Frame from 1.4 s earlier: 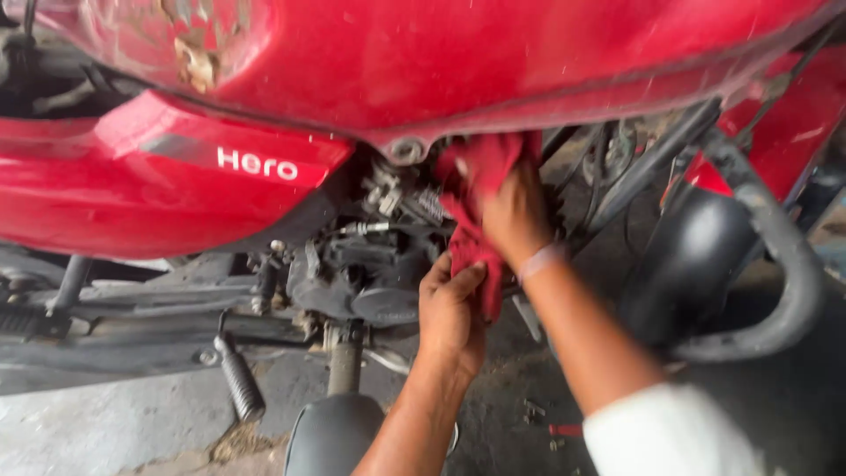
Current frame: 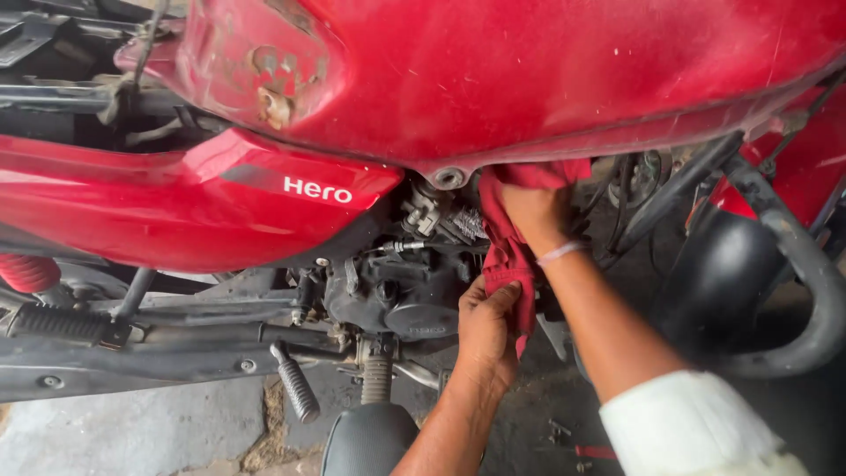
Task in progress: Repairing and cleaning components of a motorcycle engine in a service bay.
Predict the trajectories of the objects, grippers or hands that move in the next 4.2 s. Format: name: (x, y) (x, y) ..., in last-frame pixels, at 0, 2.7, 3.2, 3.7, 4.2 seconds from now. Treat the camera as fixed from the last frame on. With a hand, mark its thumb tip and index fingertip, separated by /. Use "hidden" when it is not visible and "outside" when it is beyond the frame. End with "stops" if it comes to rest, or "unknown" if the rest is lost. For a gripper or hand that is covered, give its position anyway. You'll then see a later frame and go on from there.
red cleaning cloth: (508, 235) hidden hidden hidden outside
left hand: (514, 280)/(517, 268) (532, 280)/(542, 259) (487, 247)/(498, 202) outside outside

